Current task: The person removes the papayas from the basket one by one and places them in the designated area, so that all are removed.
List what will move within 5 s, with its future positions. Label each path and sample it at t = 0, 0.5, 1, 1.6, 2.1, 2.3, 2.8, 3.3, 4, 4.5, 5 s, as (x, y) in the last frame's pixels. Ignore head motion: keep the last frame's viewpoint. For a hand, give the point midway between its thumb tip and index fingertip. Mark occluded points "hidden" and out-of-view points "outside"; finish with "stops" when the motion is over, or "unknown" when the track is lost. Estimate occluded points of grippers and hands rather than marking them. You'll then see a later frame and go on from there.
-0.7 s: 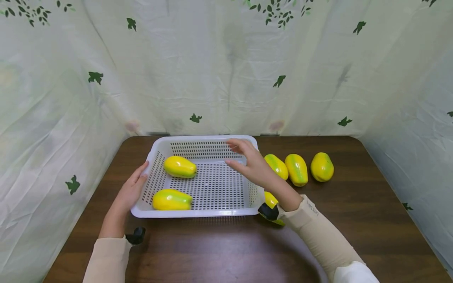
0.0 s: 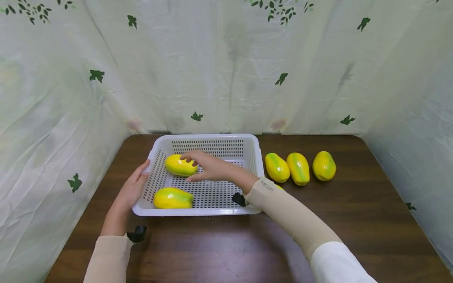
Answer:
yellow-green papaya: (173, 199) (173, 199) (173, 199) (176, 198) (178, 188) (177, 183) (178, 169) (189, 151) (245, 145) (279, 164) (298, 185)
right hand: (177, 171) (168, 182) (167, 191) (172, 193) (176, 184) (176, 179) (179, 166) (194, 148) (250, 146) (283, 166) (301, 187)

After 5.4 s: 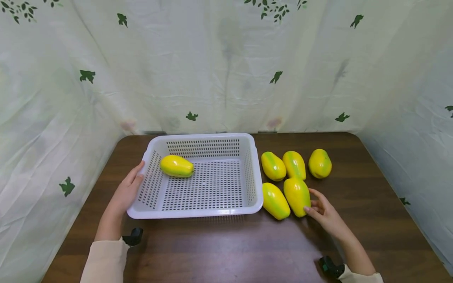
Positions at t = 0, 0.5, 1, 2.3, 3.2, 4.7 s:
right hand: (299, 198) (300, 194) (301, 178) (235, 142) (183, 152) (178, 165)

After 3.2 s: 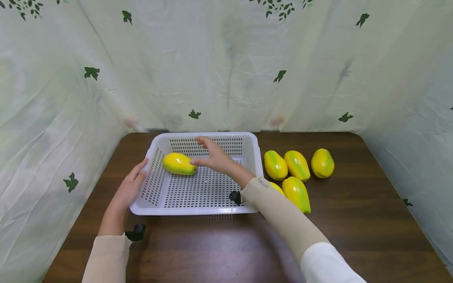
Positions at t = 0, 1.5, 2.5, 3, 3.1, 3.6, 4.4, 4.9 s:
yellow-green papaya: (180, 164) (181, 164) (181, 162) (181, 162) (181, 161) (180, 156) (194, 133) (216, 133)
right hand: (186, 150) (181, 163) (179, 160) (180, 159) (180, 158) (179, 154) (198, 134) (222, 135)

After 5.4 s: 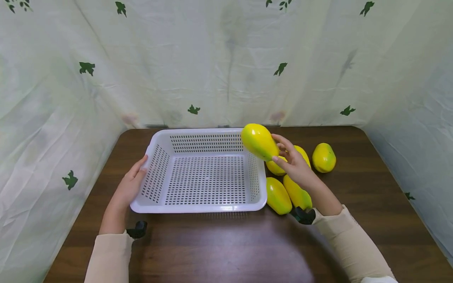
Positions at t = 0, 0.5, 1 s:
yellow-green papaya: (260, 142) (301, 161) (321, 181)
right hand: (265, 147) (305, 167) (325, 187)

